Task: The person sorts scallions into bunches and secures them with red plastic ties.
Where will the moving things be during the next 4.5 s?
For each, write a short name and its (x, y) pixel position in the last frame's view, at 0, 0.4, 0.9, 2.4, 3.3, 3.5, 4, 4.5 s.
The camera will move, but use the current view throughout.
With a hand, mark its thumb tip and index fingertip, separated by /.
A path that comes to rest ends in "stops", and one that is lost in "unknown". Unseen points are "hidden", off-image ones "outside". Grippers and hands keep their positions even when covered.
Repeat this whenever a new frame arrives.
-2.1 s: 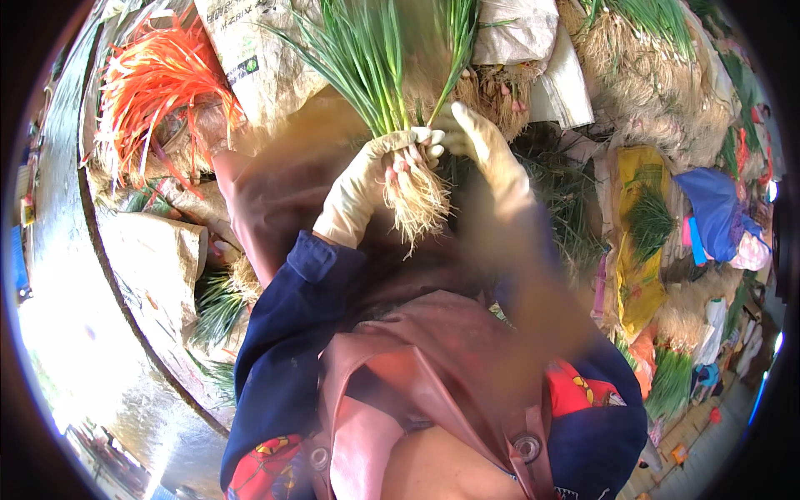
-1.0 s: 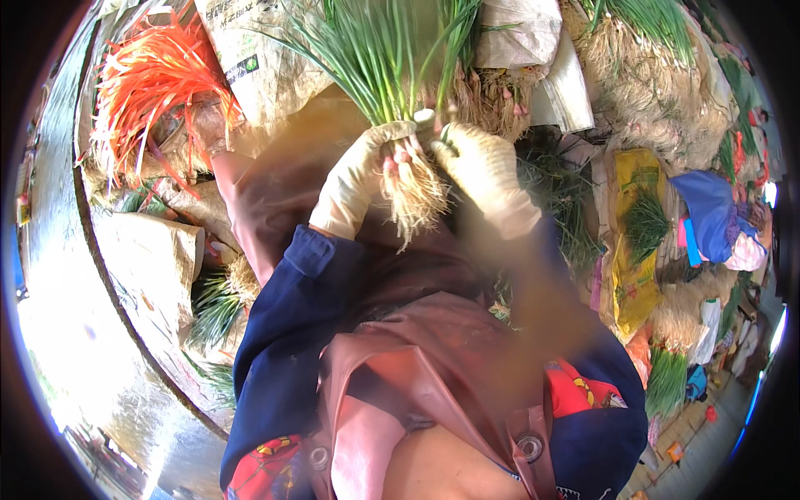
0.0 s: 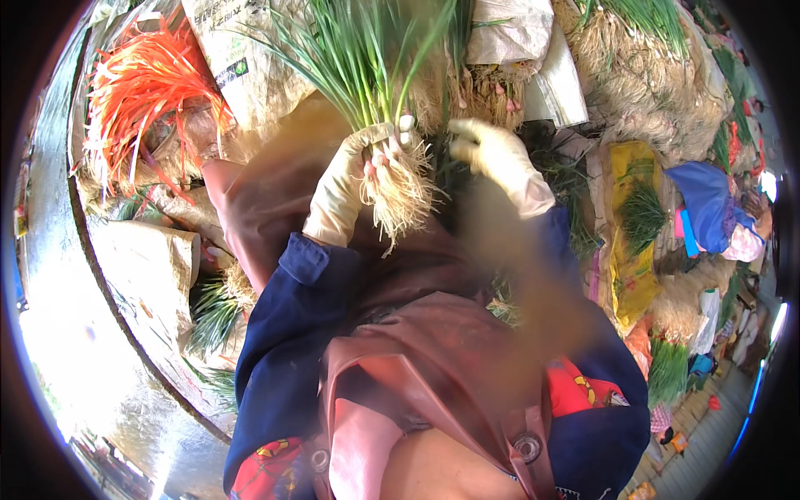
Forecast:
large scallion bunch: (372, 106) (351, 109) (329, 108) (321, 109) (351, 100) (344, 103) (328, 107) (347, 106)
left hand: (387, 126)/(408, 118) (364, 126)/(384, 115) (342, 126)/(359, 117) (335, 143)/(362, 132) (370, 122)/(392, 108) (364, 127)/(385, 107) (342, 128)/(364, 107) (369, 122)/(395, 112)
right hand: (453, 142)/(456, 129) (407, 113)/(403, 121) (390, 111)/(414, 115) (410, 156)/(424, 152) (410, 100)/(408, 105) (386, 86)/(375, 101) (426, 73)/(431, 79) (409, 132)/(417, 132)

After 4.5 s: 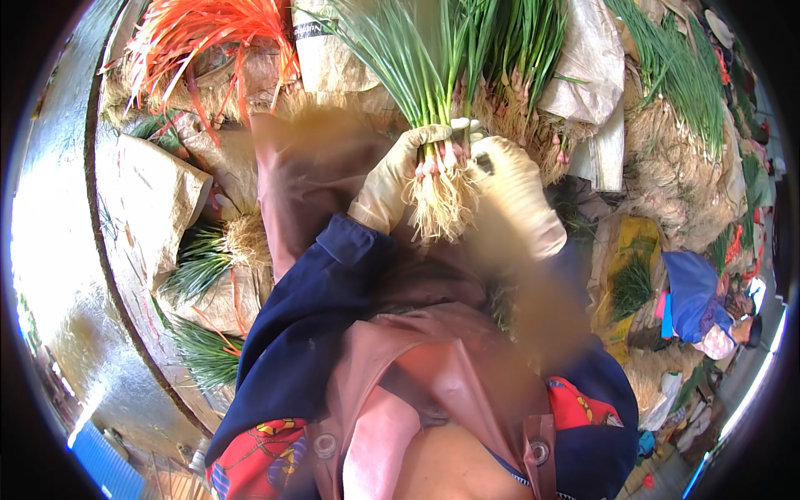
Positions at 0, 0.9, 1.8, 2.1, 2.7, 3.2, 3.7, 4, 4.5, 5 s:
large scallion bunch: (425, 105) (398, 94) (410, 107) (411, 111) (403, 104) (401, 108) (403, 106) (411, 114) (410, 110) (407, 116)
left hand: (443, 128)/(464, 128) (405, 120)/(426, 102) (427, 133)/(447, 127) (427, 138)/(449, 122) (420, 131)/(444, 114) (419, 134)/(440, 123) (411, 131)/(440, 111) (422, 134)/(447, 134) (419, 138)/(439, 126) (407, 143)/(424, 120)
right hand: (477, 151)/(483, 153) (493, 192)/(507, 186) (449, 98)/(447, 99) (473, 125)/(475, 122) (467, 129)/(470, 127) (463, 81)/(483, 96) (479, 67)/(490, 87) (454, 112)/(456, 121) (456, 87)/(450, 91) (446, 159)/(448, 156)

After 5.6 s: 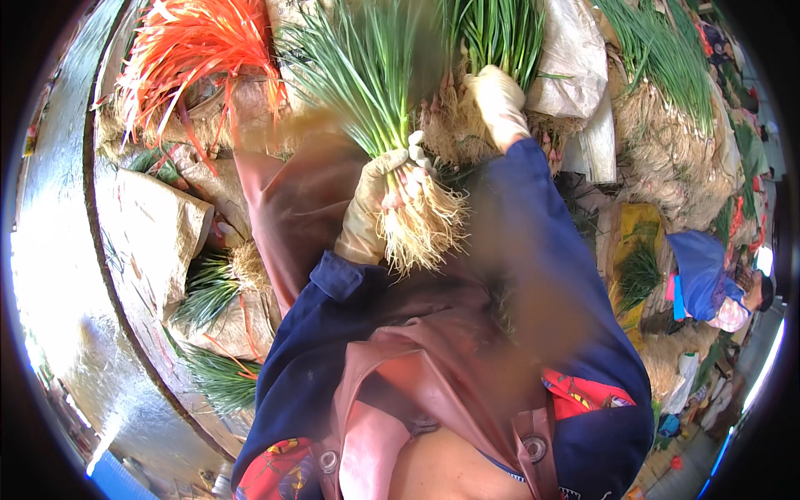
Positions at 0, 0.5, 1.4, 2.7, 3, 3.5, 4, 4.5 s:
large scallion bunch: (385, 129) (404, 135) (391, 135) (399, 104) (388, 140) (379, 130) (402, 138) (406, 135)
left hand: (397, 155)/(421, 133) (415, 158)/(444, 146) (396, 159)/(418, 147) (417, 171)/(434, 170) (397, 172)/(419, 149) (390, 161)/(414, 131) (414, 166)/(438, 160) (425, 164)/(440, 155)
right hand: (474, 81)/(483, 89) (453, 127)/(442, 139) (481, 215)/(488, 210) (440, 160)/(444, 162) (469, 127)/(471, 130) (478, 82)/(496, 82) (453, 140)/(443, 141) (446, 133)/(439, 138)

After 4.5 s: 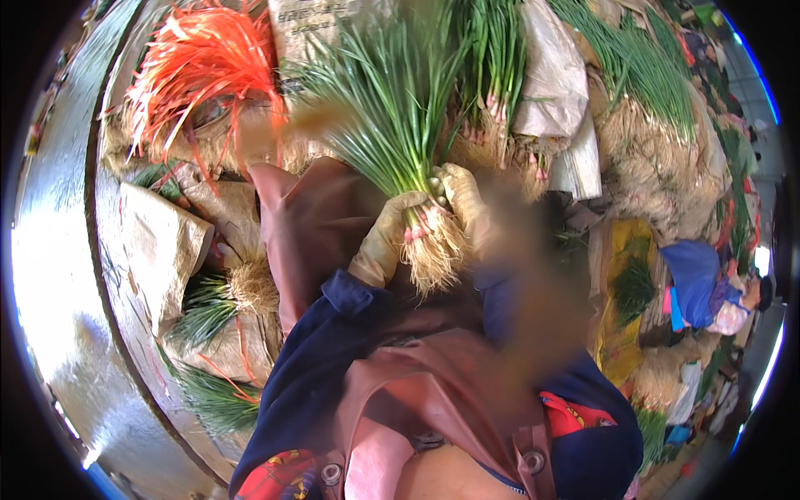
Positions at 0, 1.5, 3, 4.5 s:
large scallion bunch: (405, 167) (219, 378) (204, 321) (211, 309)
left hand: (422, 195)/(437, 186) (288, 367)/(302, 360) (223, 305)/(226, 295) (204, 349)/(202, 331)
right hand: (442, 166)/(435, 170) (404, 411)/(316, 345) (215, 308)/(222, 308) (479, 129)/(470, 133)

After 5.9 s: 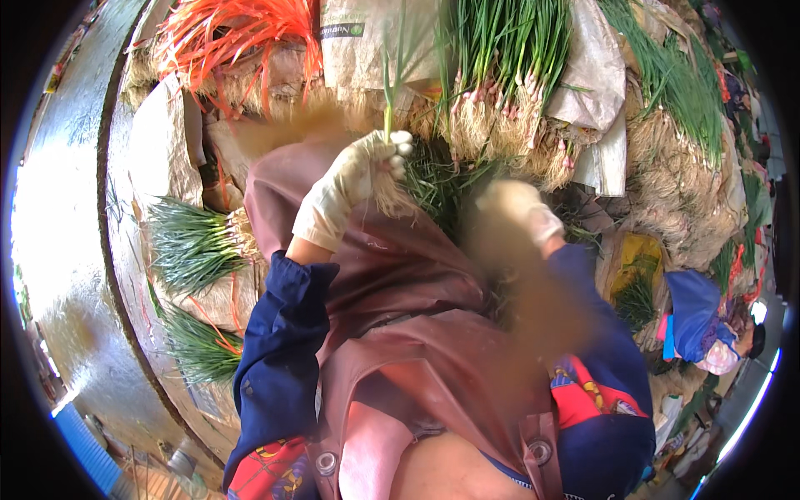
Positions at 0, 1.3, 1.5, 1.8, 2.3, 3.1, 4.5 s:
small scallion bunch: (389, 115) (382, 110) (415, 103) (422, 113) (423, 118) (418, 111) (420, 119)
left hand: (396, 140)/(408, 134) (406, 124)/(418, 114) (441, 118)/(445, 113) (446, 125)/(452, 124) (441, 131)/(454, 128) (438, 129)/(439, 125) (431, 134)/(441, 135)
right hand: (481, 194)/(495, 191) (468, 105)/(482, 109) (459, 135)/(465, 132) (472, 106)/(456, 124) (483, 90)/(479, 92) (430, 157)/(437, 159) (470, 120)/(471, 124)

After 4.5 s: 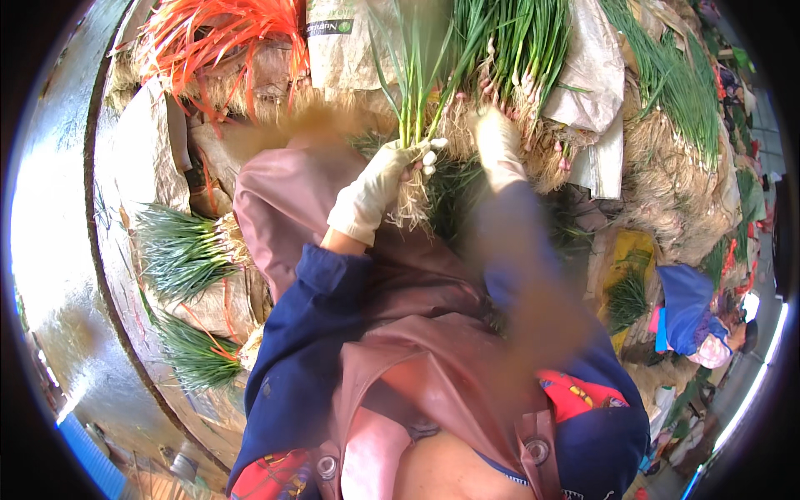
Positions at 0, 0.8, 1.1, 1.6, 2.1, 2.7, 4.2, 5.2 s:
small scallion bunch: (412, 122) (406, 114) (410, 115) (411, 112) (378, 105) (401, 109) (403, 116) (397, 113)
left hand: (425, 138)/(435, 139) (435, 128)/(427, 128) (438, 134)/(429, 135) (430, 134)/(440, 138) (397, 114)/(408, 111) (429, 131)/(433, 127) (425, 144)/(435, 138) (434, 135)/(437, 133)
right hand: (464, 121)/(465, 125) (430, 147)/(438, 145) (439, 104)/(444, 109) (441, 124)/(428, 132) (454, 103)/(471, 118) (430, 97)/(421, 105) (436, 102)/(435, 109) (453, 109)/(442, 115)

